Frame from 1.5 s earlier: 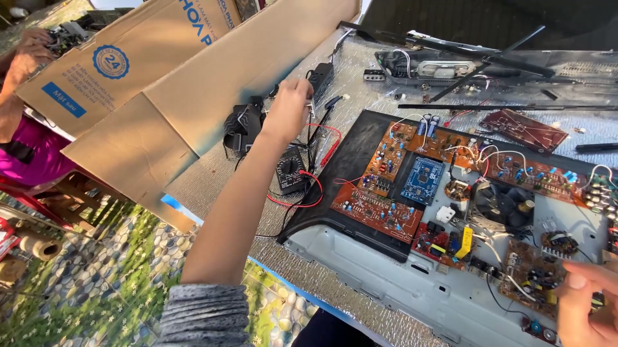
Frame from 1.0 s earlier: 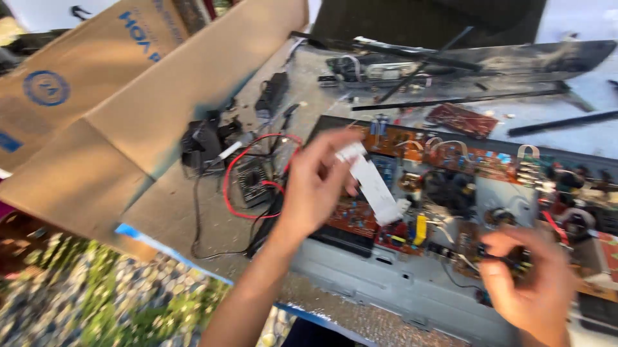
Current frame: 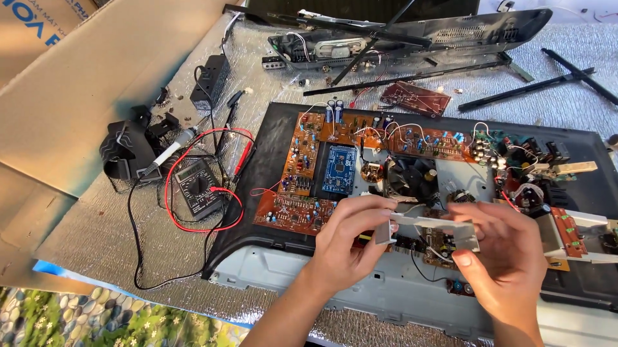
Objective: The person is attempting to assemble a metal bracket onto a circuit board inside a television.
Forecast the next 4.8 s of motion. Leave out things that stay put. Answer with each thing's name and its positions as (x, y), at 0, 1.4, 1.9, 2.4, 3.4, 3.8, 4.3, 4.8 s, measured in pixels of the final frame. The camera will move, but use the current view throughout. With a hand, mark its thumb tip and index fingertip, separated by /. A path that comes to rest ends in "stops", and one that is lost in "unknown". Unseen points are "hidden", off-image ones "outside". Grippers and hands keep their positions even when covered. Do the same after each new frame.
silver metal bracket: (428, 227) (423, 257) (420, 260) (434, 250) (434, 211) (439, 213) (446, 213) (458, 207)
left hand: (390, 231)/(389, 215) (380, 283)/(385, 245) (375, 290)/(376, 245) (391, 271)/(392, 226) (393, 216)/(384, 189) (394, 221)/(391, 191) (408, 225)/(395, 197) (415, 223)/(406, 193)
right hand: (460, 251)/(484, 208) (462, 289)/(462, 255) (460, 289)/(459, 253) (470, 284)/(475, 247) (464, 235)/(487, 213) (468, 240)/(491, 216) (472, 232)/(504, 212) (487, 219)/(510, 195)

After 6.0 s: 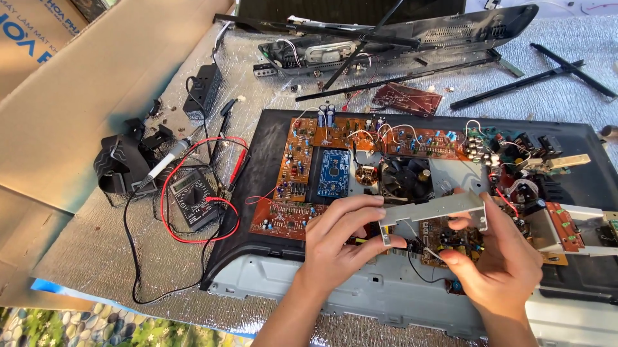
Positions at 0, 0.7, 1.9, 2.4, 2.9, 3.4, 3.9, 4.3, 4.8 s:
silver metal bracket: (433, 210) (429, 243) (440, 264) (441, 263) (446, 274) (438, 273) (447, 274) (449, 275) (412, 269)
left hand: (399, 238)/(384, 216) (413, 321)/(403, 216) (437, 319)/(437, 216) (435, 320)/(434, 212) (447, 327)/(436, 217) (440, 318)/(430, 218) (452, 320)/(438, 216) (453, 320)/(440, 217) (419, 334)/(415, 207)
right hand: (444, 251)/(491, 200) (409, 303)/(460, 200) (478, 260)/(472, 210) (479, 295)/(471, 207) (472, 321)/(485, 249) (461, 313)/(466, 236) (579, 335)/(493, 259) (585, 328)/(502, 256) (444, 332)/(436, 206)

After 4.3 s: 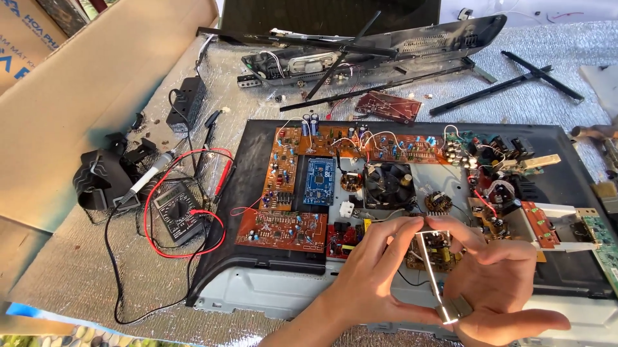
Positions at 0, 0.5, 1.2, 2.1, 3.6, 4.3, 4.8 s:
silver metal bracket: (434, 277) (397, 272) (403, 276) (402, 256) (399, 220) (412, 224) (409, 231)
left hand: (440, 321)/(422, 220) (406, 337)/(398, 210) (403, 336)/(395, 202) (406, 323)/(404, 225) (362, 224)/(363, 209) (396, 254)/(373, 209) (410, 281)/(367, 249)
right hand: (561, 321)/(483, 255) (432, 334)/(419, 209) (418, 338)/(431, 223) (410, 323)/(436, 203) (430, 232)/(446, 211) (446, 239)/(462, 211) (444, 250)/(456, 213)

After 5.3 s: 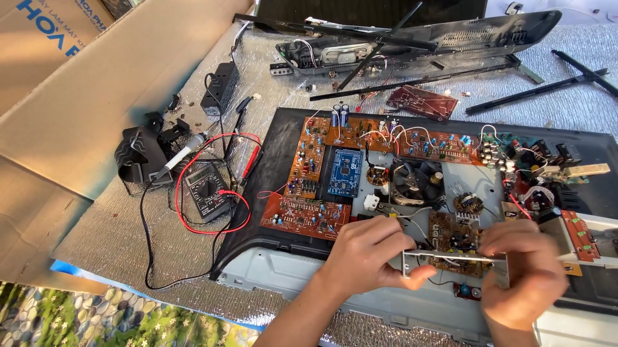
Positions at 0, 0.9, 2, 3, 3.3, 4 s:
silver metal bracket: (454, 259) (475, 274) (484, 270) (472, 253) (475, 259) (484, 260)
left hand: (433, 269)/(406, 251) (429, 297)/(430, 263) (450, 285)/(448, 265) (432, 264)/(434, 255) (431, 274)/(439, 238) (441, 283)/(441, 251)
right hand: (538, 266)/(490, 251) (616, 269)/(527, 285) outside/(513, 274) (557, 262)/(528, 275) (508, 262)/(522, 276) (613, 301)/(528, 273)

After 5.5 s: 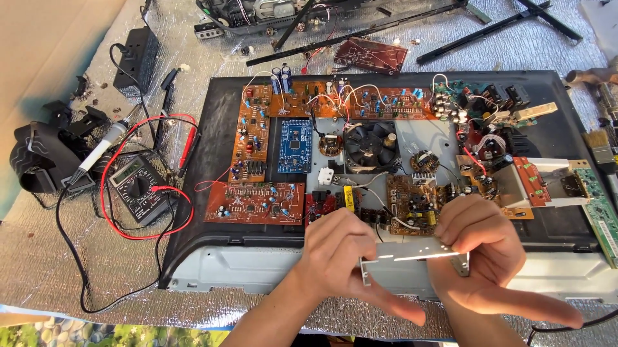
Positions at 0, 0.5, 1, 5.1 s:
silver metal bracket: (413, 253) (396, 268) (402, 264) (89, 253)
left hand: (418, 322)/(368, 256) (357, 276)/(353, 274) (393, 323)/(355, 269) outside
right hand: (487, 259)/(457, 251) (421, 262)/(439, 271) (425, 274)/(449, 269) (348, 336)/(365, 342)

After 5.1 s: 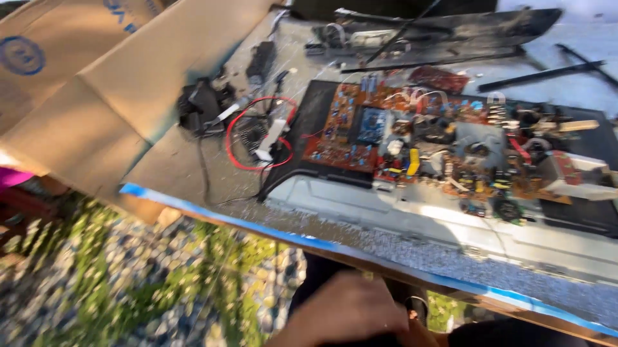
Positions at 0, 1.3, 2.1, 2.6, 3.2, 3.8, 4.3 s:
silver metal bracket: (272, 139) (378, 210) (400, 231) (419, 235) stops
left hand: (389, 295)/(397, 302) (354, 211)/(363, 193) (375, 241)/(377, 217) (393, 240)/(395, 217) (399, 241)/(400, 223) (395, 244)/(391, 225) (397, 244)/(394, 224)

